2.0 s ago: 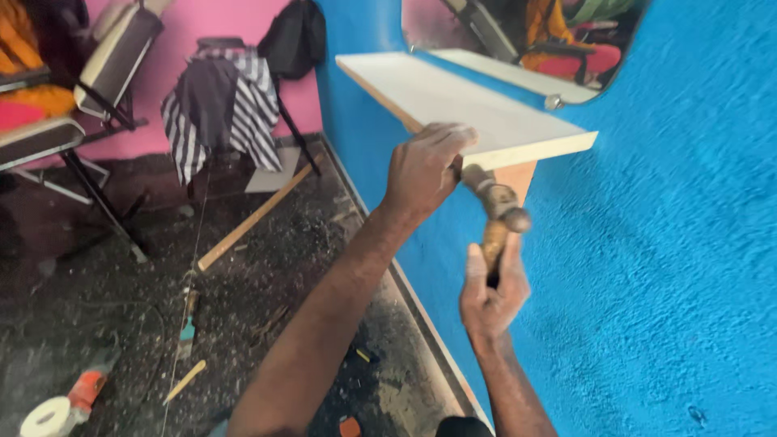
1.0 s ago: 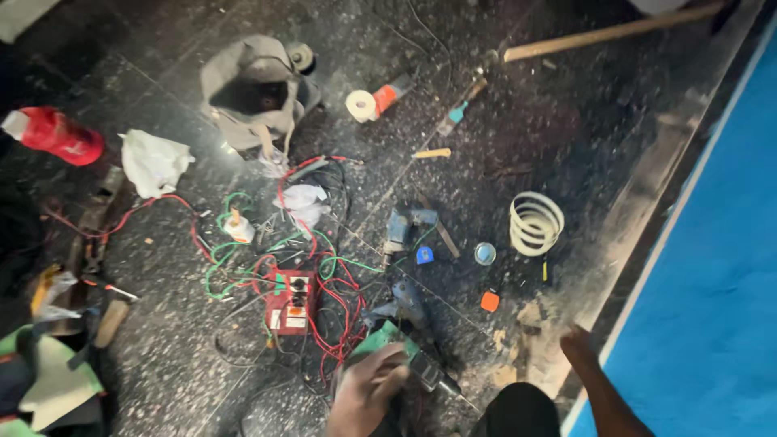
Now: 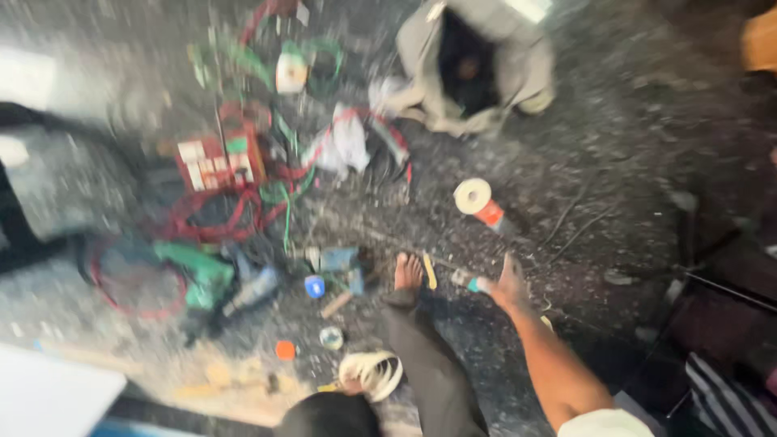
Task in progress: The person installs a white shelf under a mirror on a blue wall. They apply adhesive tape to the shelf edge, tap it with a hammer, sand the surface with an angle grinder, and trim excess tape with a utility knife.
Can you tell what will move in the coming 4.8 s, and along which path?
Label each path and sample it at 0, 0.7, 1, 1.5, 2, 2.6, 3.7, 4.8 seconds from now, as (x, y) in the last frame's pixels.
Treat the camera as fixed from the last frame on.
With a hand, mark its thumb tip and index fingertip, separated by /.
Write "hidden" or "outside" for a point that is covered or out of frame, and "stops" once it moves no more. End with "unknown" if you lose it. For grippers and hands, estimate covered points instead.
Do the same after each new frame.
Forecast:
orange angle grinder with white disc: (489, 214) (471, 216) (366, 281) (315, 407) outside outside outside outside
left hand: (279, 374)/(269, 357) (427, 406)/(400, 385) outside outside outside outside outside outside
right hand: (466, 274)/(509, 234) (423, 273)/(418, 250) outside/(292, 418) outside outside outside outside outside

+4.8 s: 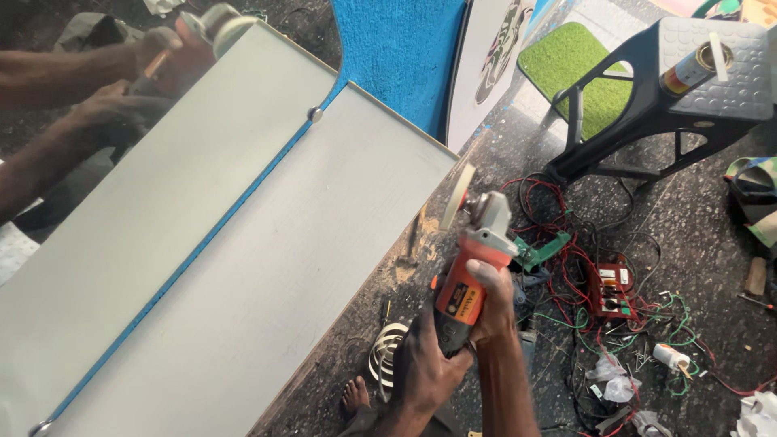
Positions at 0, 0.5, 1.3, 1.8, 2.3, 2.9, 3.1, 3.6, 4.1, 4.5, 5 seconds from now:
orange angle grinder with white disc: (471, 277) (467, 284) (464, 269) (547, 310) (452, 160) (444, 136) (477, 162) (443, 131) (495, 170) (523, 165) (446, 133)
left hand: (467, 346)/(431, 288) (460, 352)/(432, 301) (459, 343)/(432, 292) (531, 408)/(509, 345) (551, 241)/(458, 190) (549, 186)/(458, 153) (589, 217)/(474, 186) (543, 175)/(453, 154) (610, 223)/(484, 190) (629, 236)/(504, 194) (548, 175)/(450, 157)
right hand: (472, 263)/(459, 246) (466, 271)/(455, 252) (467, 263)/(456, 245) (543, 302)/(540, 277) (428, 175)/(445, 149) (425, 159)/(438, 147) (451, 180)/(466, 156) (418, 148)/(433, 137) (472, 187)/(484, 160) (492, 189)/(508, 163) (422, 151)/(434, 136)

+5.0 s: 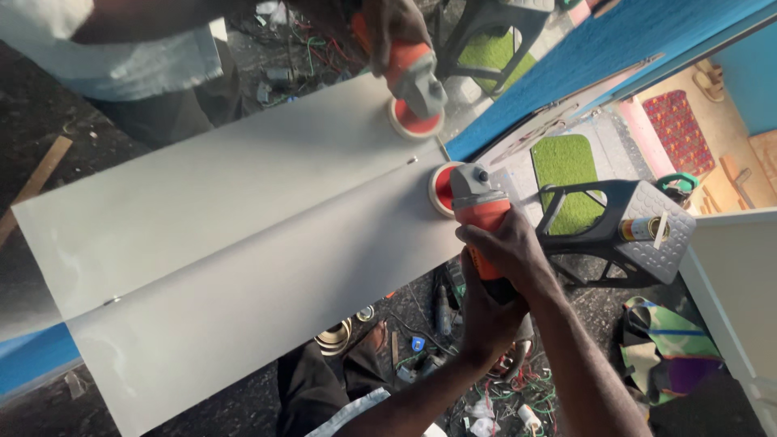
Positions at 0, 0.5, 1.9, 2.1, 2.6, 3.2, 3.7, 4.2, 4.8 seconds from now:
orange angle grinder with white disc: (484, 227) (510, 279) (576, 332) (636, 358) (702, 327) (675, 223) (606, 183) (530, 151) (534, 168)
left hand: (535, 291)/(478, 242) (563, 350)/(498, 287) (593, 413)/(542, 333) (605, 428)/(584, 353) (599, 368)/(589, 323) (570, 266)/(569, 243) (606, 239)/(575, 206) (592, 165)/(576, 163) (597, 149)/(531, 150)
right hand: (465, 232)/(473, 221) (489, 284)/(501, 264) (560, 330)/(562, 309) (629, 350)/(646, 340) (708, 317)/(710, 315) (683, 218)/(679, 211) (610, 183)/(602, 162) (543, 180)/(524, 151) (540, 196)/(503, 166)

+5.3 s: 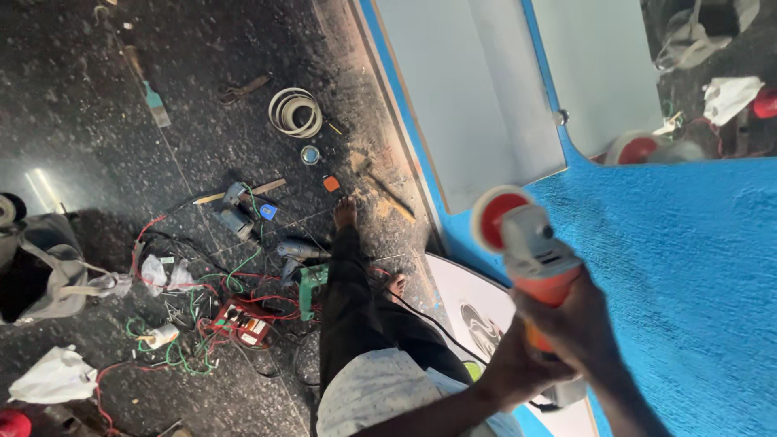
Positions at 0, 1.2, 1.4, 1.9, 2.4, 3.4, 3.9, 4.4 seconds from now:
orange angle grinder with white disc: (545, 286) (564, 259) (530, 276) (553, 266) (549, 263) (549, 257) (547, 254) (541, 252)
left hand: (574, 376)/(551, 302) (591, 354)/(572, 285) (565, 369)/(548, 304) (578, 363)/(560, 297) (574, 359)/(555, 298) (580, 352)/(559, 290) (578, 350)/(557, 286) (575, 347)/(556, 284)
right hand: (513, 299)/(543, 255) (538, 272)/(567, 225) (515, 288)/(551, 238) (530, 278)/(564, 229) (532, 275)/(569, 224) (540, 271)/(573, 214) (537, 269)/(573, 210) (527, 271)/(559, 220)

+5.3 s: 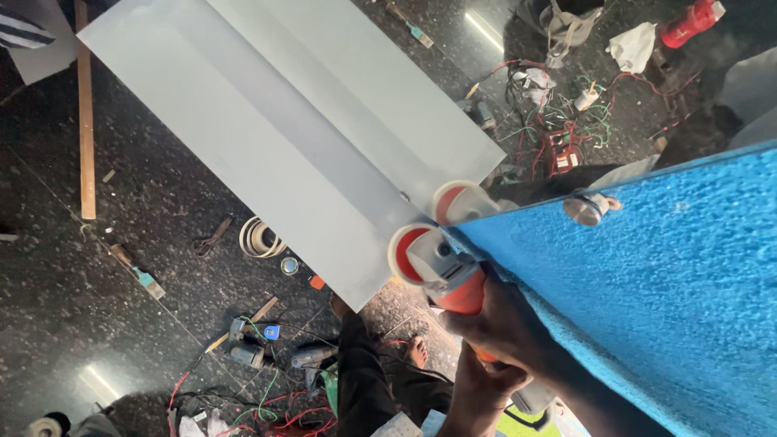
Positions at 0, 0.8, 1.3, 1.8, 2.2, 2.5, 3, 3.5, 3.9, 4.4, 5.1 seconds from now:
orange angle grinder with white disc: (461, 295) (424, 353) (482, 297) (467, 323) (452, 341) (459, 332) (481, 291) (476, 296) (476, 294) (469, 296) (467, 300)
left hand: (531, 373)/(500, 313) (510, 416)/(480, 369) (546, 384)/(506, 313) (535, 400)/(498, 334) (525, 413)/(491, 345) (528, 405)/(491, 338) (548, 376)/(510, 311) (543, 381)/(508, 315) (539, 383)/(508, 315) (538, 376)/(505, 313) (542, 379)/(512, 324)
right hand: (443, 317)/(450, 257) (407, 375)/(418, 317) (456, 326)/(469, 272) (440, 351)/(454, 297) (426, 367)/(440, 306) (430, 360)/(444, 295) (453, 321)/(465, 265) (453, 326)/(466, 265) (452, 323)/(467, 264) (451, 324)/(464, 264) (455, 329)/(462, 262)

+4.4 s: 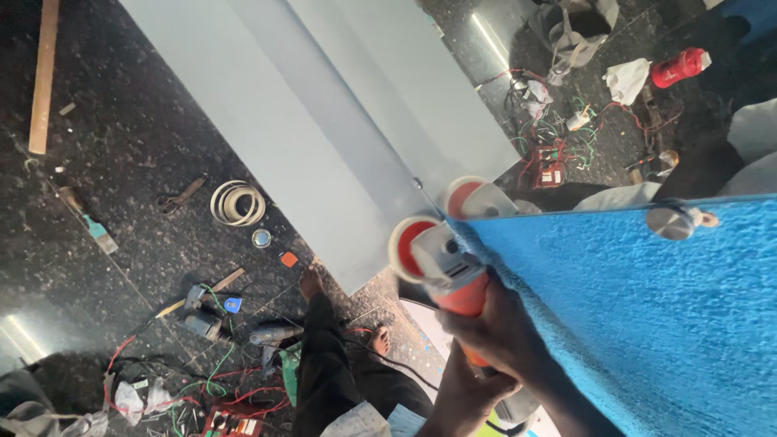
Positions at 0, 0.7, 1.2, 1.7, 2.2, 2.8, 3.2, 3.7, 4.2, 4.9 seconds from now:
orange angle grinder with white disc: (461, 297) (459, 301) (451, 294) (441, 294) (445, 285) (419, 305) (447, 298) (444, 309) (473, 280) (469, 312)
left hand: (517, 384)/(491, 318) (519, 387)/(495, 330) (514, 380)/(486, 312) (496, 374)/(475, 326) (501, 365)/(481, 317) (479, 378)/(462, 332) (504, 376)/(479, 319) (509, 385)/(481, 319) (528, 361)/(500, 305) (529, 397)/(500, 321)
right hand: (442, 323)/(463, 265) (450, 329)/(465, 263) (443, 324)/(464, 265) (438, 331)/(463, 270) (434, 316)/(462, 266) (414, 333)/(435, 289) (432, 327)/(447, 273) (429, 337)/(444, 276) (450, 307)/(462, 258) (450, 334)/(471, 276)

